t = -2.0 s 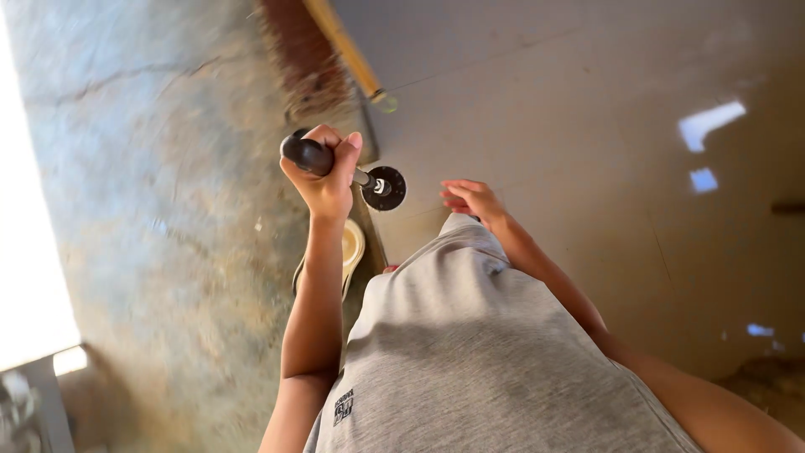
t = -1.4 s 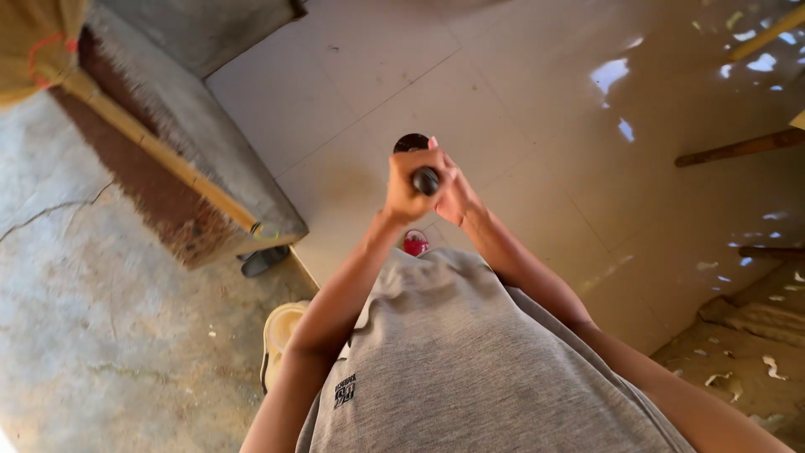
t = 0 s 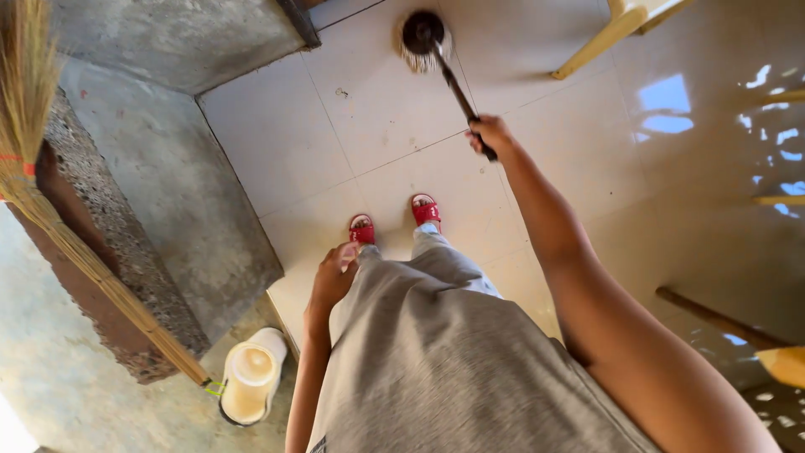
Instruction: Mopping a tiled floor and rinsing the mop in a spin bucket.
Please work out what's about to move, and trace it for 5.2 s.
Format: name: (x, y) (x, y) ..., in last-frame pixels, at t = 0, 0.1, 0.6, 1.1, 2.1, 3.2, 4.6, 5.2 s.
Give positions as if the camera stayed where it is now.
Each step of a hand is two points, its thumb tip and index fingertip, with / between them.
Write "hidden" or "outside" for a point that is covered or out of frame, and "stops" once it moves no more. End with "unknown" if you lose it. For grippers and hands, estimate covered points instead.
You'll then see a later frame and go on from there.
spin mop with black and silver handle: (449, 77) (452, 53) (505, 134) (520, 166) (456, 51) (442, 173) (413, 147) (437, 154)
left hand: (356, 260)/(354, 241) (363, 261)/(360, 242) (402, 223)/(402, 208) (416, 219)/(418, 205) (370, 303)/(364, 288) (358, 264)/(355, 248) (367, 271)/(365, 255) (373, 273)/(374, 261)
right hand: (471, 125)/(471, 126) (473, 106)/(472, 107) (550, 207)/(551, 188) (561, 235)/(561, 218) (474, 121)/(478, 99) (508, 227)/(506, 203) (471, 198)/(471, 176) (500, 214)/(497, 189)

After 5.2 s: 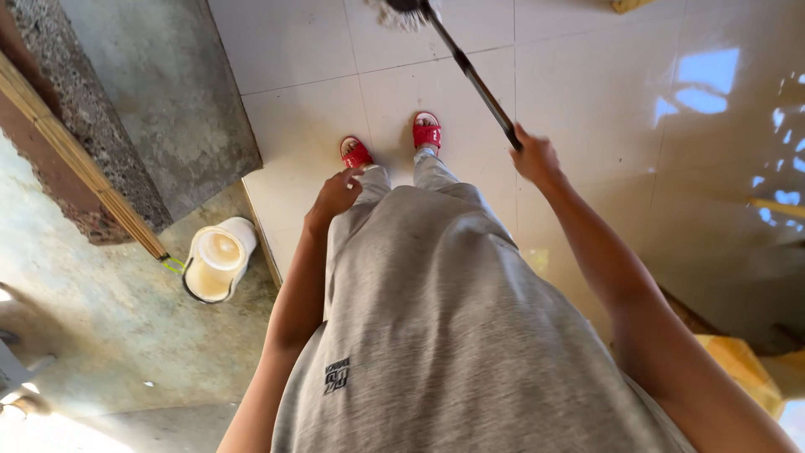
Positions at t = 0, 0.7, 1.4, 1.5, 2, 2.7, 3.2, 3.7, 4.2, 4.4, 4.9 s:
spin mop with black and silver handle: (462, 62) (471, 35) (445, 83) (446, 129) (426, 126) (413, 137) (398, 132) (398, 131) (396, 159) (385, 134) (396, 166)
left hand: (358, 185)/(361, 171) (364, 162)/(366, 148) (331, 206)/(333, 190) (320, 210)/(323, 193) (305, 239)/(307, 225) (295, 246)/(297, 230) (302, 241)/(305, 224) stops
right hand: (511, 152)/(517, 123) (509, 125)/(518, 96) (475, 166)/(481, 146) (476, 212)/(485, 188) (449, 205)/(461, 181) (455, 218)/(459, 190) (436, 223)/(440, 190) (429, 212)/(434, 185) (426, 234)/(432, 207) (411, 210)/(420, 183) (426, 242)/(433, 214)

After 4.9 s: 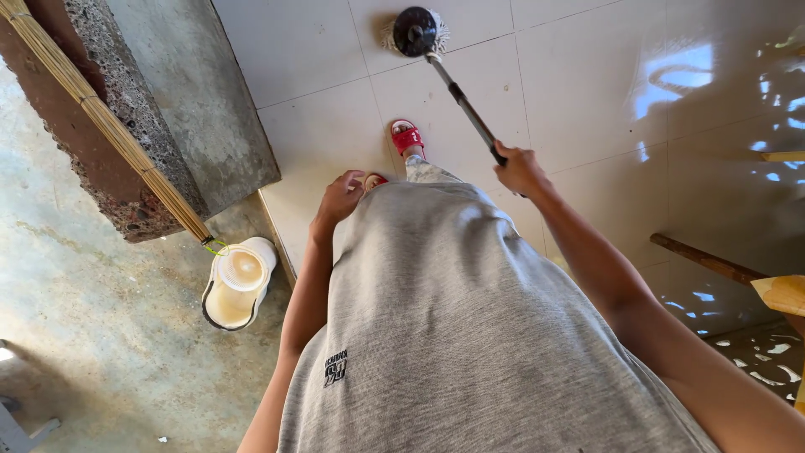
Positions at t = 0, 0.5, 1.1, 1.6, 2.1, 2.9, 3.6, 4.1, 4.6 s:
spin mop with black and silver handle: (455, 92) (440, 82) (449, 78) (436, 43) (449, 52) (451, 46) (457, 65) (452, 53) (448, 60)
left hand: (361, 187)/(360, 172) (357, 189)/(357, 174) (357, 191)/(357, 176) (360, 191)/(359, 176) (350, 201)/(349, 186) (352, 191)/(352, 176) stops
right hand: (494, 167)/(496, 141) (482, 155)/(484, 127) (496, 154)/(498, 127) (475, 121)/(479, 93) (489, 126)/(490, 97) (498, 124)/(497, 96) (501, 135)/(500, 105) (503, 126)/(493, 94) (496, 134)/(483, 100)

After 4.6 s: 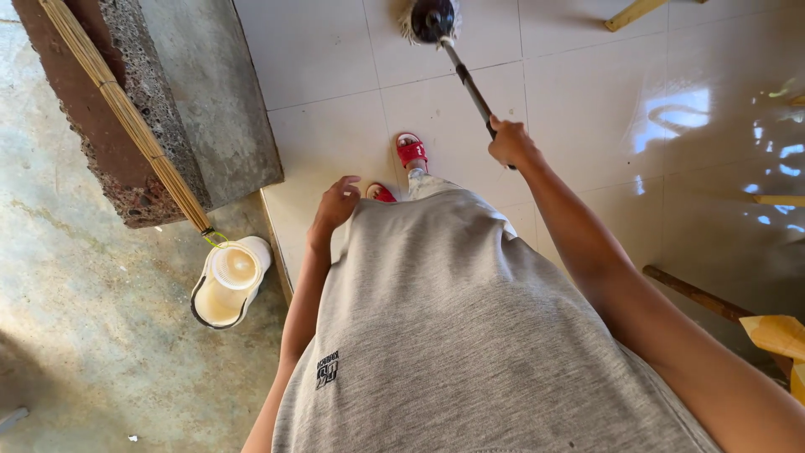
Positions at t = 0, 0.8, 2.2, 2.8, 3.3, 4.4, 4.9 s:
spin mop with black and silver handle: (463, 74) (471, 80) outside outside (462, 55) (504, 133) (497, 93)
left hand: (356, 192)/(356, 178) (353, 194)/(352, 181) (346, 190)/(341, 177) (342, 186)/(338, 173) (351, 194)/(349, 180) (368, 197)/(371, 182) (376, 195)/(380, 179)
right hand: (503, 148)/(494, 115) (527, 152)/(518, 120) (485, 49)/(472, 23) (467, 30)/(455, 3) (516, 131)/(519, 104) (535, 210)/(543, 185) (520, 173)/(529, 148)

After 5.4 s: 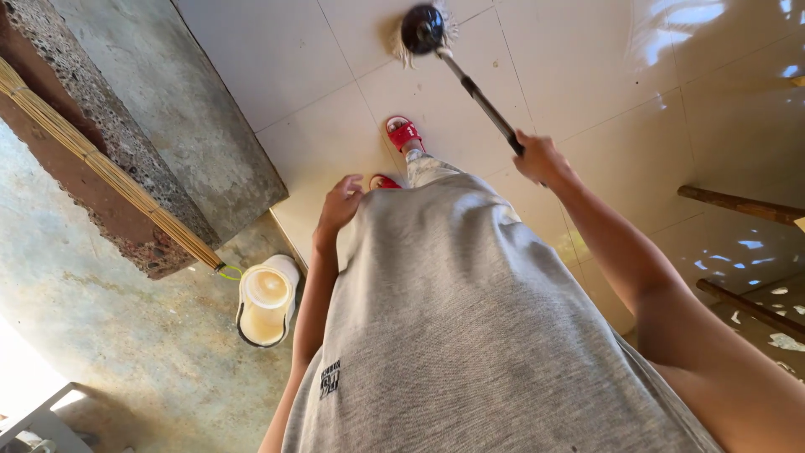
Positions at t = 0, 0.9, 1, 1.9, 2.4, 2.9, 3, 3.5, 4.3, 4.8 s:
spin mop with black and silver handle: (469, 86) (456, 73) (453, 64) (455, 65) (458, 83) (467, 95) (458, 81) (510, 58) (627, 41) (548, 16)
left hand: (360, 190)/(359, 174) (368, 193)/(368, 177) (369, 194)/(367, 178) (369, 197)/(368, 182) (371, 197)/(370, 183) (366, 201)/(365, 186) (365, 199)/(365, 184) (357, 195)/(355, 180) (364, 134)/(365, 120) (345, 153)/(344, 140)
right hand: (518, 158)/(518, 129) (499, 150)/(503, 121) (498, 142)/(501, 112) (495, 144)/(502, 115) (499, 157)/(504, 129) (511, 165)/(514, 136) (501, 151)/(504, 124) (572, 135)/(569, 132) (599, 98)/(602, 105) (537, 103)/(545, 90)

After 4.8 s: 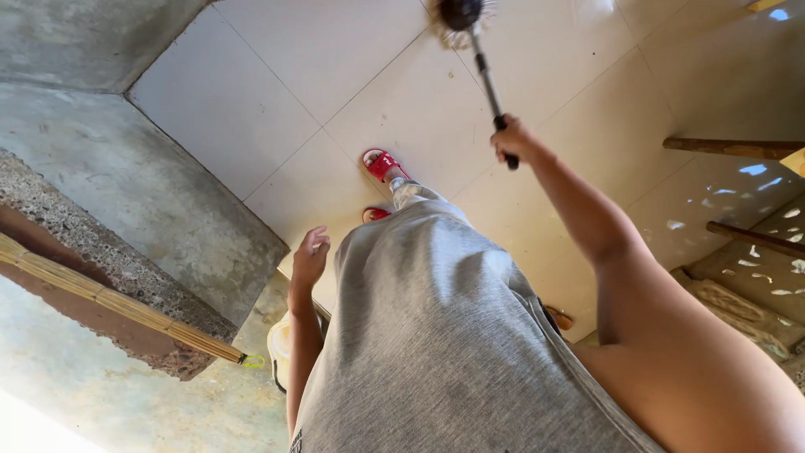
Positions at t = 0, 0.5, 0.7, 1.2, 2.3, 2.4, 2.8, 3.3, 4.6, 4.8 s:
spin mop with black and silver handle: (481, 63) (343, 125) (332, 115) (391, 65) (248, 100) (259, 95) (319, 35) (258, 21) (307, 65) (273, 43)
left hand: (327, 242)/(323, 228) (322, 260)/(317, 245) (323, 262)/(317, 247) (320, 267)/(315, 252) (320, 262)/(313, 250) (321, 256)/(316, 246) (330, 268)/(326, 259) (355, 313)/(351, 306) (300, 281)/(299, 272) (282, 274)/(281, 265)
right hand: (493, 143)/(497, 127) (400, 182)/(391, 163) (393, 167)/(387, 154) (416, 134)/(421, 123) (311, 132)/(310, 125) (336, 130)/(330, 114) (372, 85)/(372, 85) (319, 79)/(316, 71) (374, 96)/(372, 93) (337, 79)/(335, 80)

